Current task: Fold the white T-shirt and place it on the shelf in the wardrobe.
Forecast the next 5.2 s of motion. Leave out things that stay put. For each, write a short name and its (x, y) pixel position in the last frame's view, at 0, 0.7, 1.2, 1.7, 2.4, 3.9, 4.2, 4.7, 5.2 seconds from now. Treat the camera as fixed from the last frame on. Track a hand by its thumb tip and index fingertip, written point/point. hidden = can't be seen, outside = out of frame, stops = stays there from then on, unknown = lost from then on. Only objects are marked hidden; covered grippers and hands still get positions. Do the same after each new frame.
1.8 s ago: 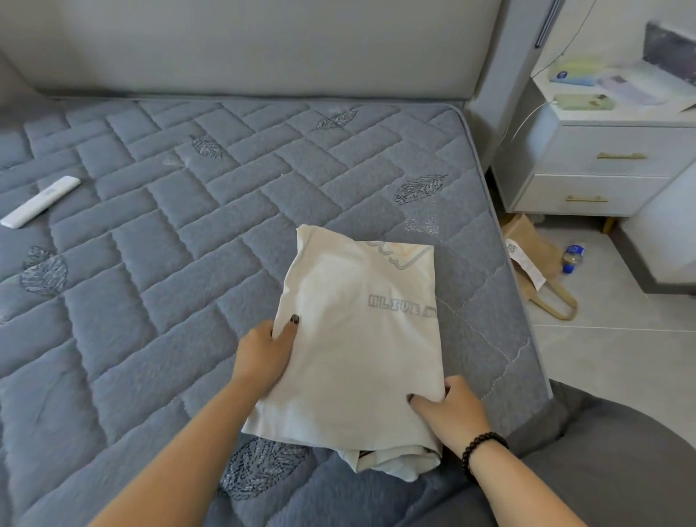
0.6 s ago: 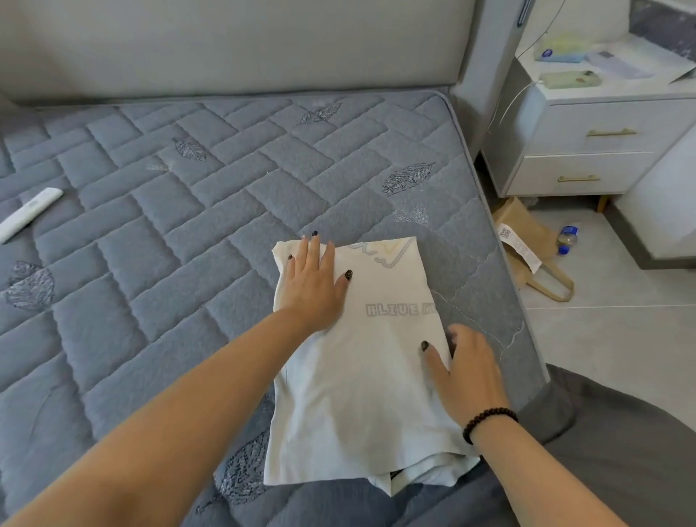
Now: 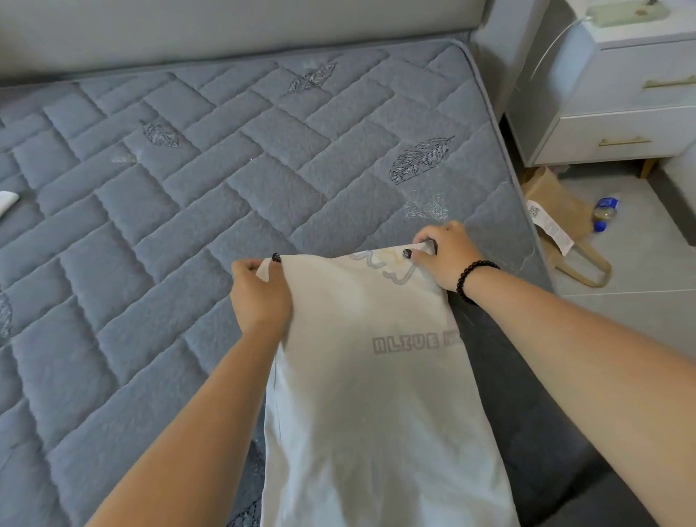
white T-shirt: (375, 397) (367, 389) (369, 398) (370, 408) (372, 418) (362, 306) (359, 327) (362, 320) (362, 316)
left hand: (270, 258)/(264, 265) (352, 341)/(337, 294) (358, 351)/(335, 307) (334, 437)/(265, 398) (305, 510)/(282, 474) (262, 349)/(275, 371) (269, 366)/(275, 359) (273, 307)/(259, 303) (346, 321)/(326, 281)
right hand: (409, 250)/(412, 247) (382, 335)/(386, 296) (382, 348)/(395, 306) (432, 416)/(450, 359) (486, 472)/(501, 490) (458, 305)/(465, 314) (455, 330)/(459, 335) (430, 278)/(439, 288) (379, 321)/(370, 284)

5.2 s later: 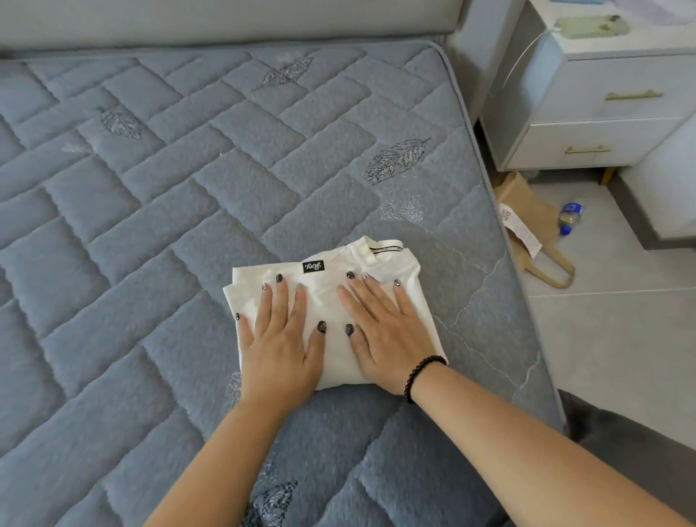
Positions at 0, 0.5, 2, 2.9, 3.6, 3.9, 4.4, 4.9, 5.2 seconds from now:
white T-shirt: (335, 321) (330, 323) outside hidden hidden hidden hidden hidden hidden
left hand: (318, 326)/(298, 284) (286, 341)/(246, 304) outside unknown
right hand: (353, 325)/(344, 287) (386, 304)/(413, 266) unknown

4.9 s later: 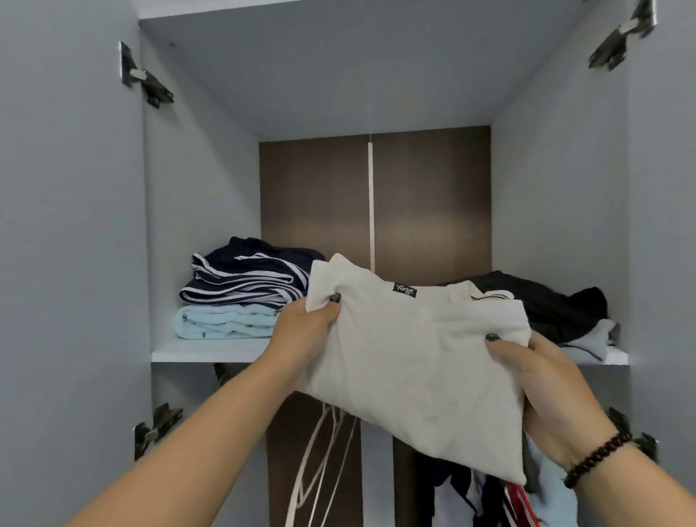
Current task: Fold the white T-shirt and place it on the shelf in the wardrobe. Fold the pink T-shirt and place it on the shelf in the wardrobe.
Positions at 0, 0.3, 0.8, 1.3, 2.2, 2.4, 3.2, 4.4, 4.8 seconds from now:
white T-shirt: (419, 367) (444, 295) (504, 259) (500, 285) (518, 291) (516, 289) (516, 289) hidden hidden
left hand: (336, 299)/(342, 306) (398, 237)/(396, 250) (480, 216)/(474, 226) (502, 255)/(501, 247) (509, 285)/(502, 289) (519, 300)/(507, 308) outside/(653, 483) unknown
right hand: (482, 346)/(474, 327) (502, 297)/(491, 278) (538, 280)/(541, 267) (526, 259)/(532, 244) (530, 310)/(553, 322) (566, 331)/(584, 337) outside unknown

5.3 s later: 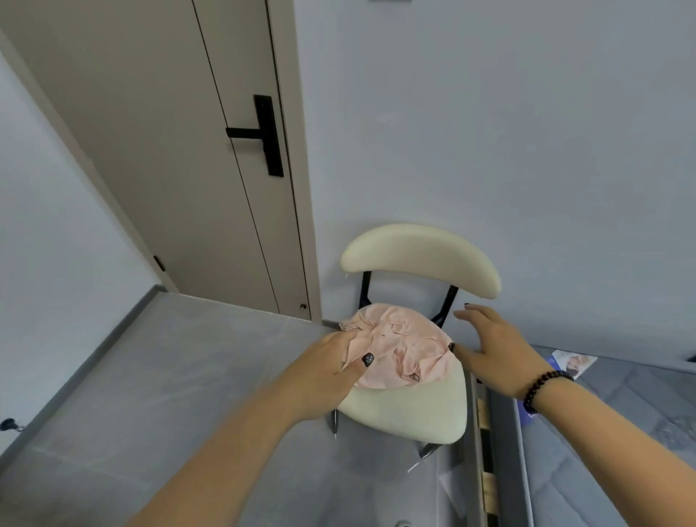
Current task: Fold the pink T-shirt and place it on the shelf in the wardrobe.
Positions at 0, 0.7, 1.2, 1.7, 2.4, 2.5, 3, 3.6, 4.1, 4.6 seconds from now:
pink T-shirt with cartoon print: (398, 348) (398, 348) (392, 342) (391, 347) (386, 286) (378, 274) (327, 301) outside hidden hidden
left hand: (368, 352)/(358, 322) (392, 313)/(388, 308) (404, 339)/(398, 313) (404, 348)/(405, 345) (350, 258)/(353, 260) (332, 247)/(337, 247) (223, 212)/(228, 218) unknown
right hand: (450, 344)/(453, 310) (435, 317)/(432, 308) (434, 339)/(445, 338) (440, 355)/(444, 353) (428, 245)/(436, 253) (418, 221)/(425, 234) (316, 198)/(311, 206) outside unknown

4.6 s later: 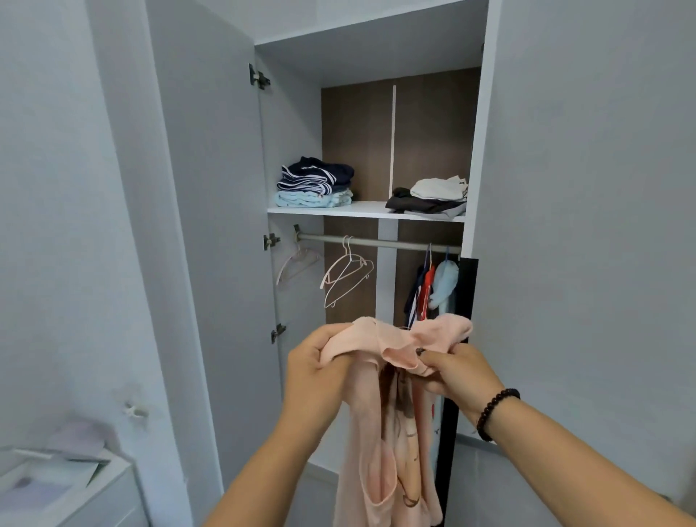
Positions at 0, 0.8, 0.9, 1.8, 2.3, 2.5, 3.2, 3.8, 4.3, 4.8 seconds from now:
pink T-shirt with cartoon print: (389, 418) (389, 467) (380, 482) outside outside outside outside hidden hidden hidden
left hand: (356, 349)/(370, 328) (358, 357)/(351, 325) (349, 358)/(340, 335) outside/(132, 513) outside outside outside unknown
right hand: (417, 360)/(414, 352) (398, 385)/(390, 384) (389, 370)/(376, 343) (143, 375)/(151, 365) (100, 367)/(118, 359) (67, 397)/(83, 392) outside/(77, 520) outside outside outside

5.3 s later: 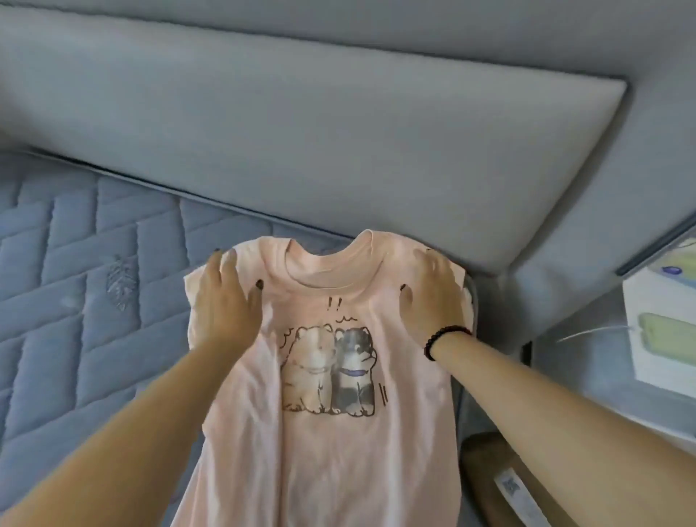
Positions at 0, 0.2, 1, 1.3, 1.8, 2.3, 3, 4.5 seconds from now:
pink T-shirt with cartoon print: (329, 397) (328, 415) (327, 458) (313, 493) outside outside outside outside
left hand: (256, 282)/(227, 252) (275, 444)/(259, 404) outside/(245, 479) outside/(243, 479) outside outside outside outside
right hand: (410, 286)/(419, 252) (365, 439)/(364, 398) (355, 488)/(358, 447) outside/(356, 519) outside outside outside outside

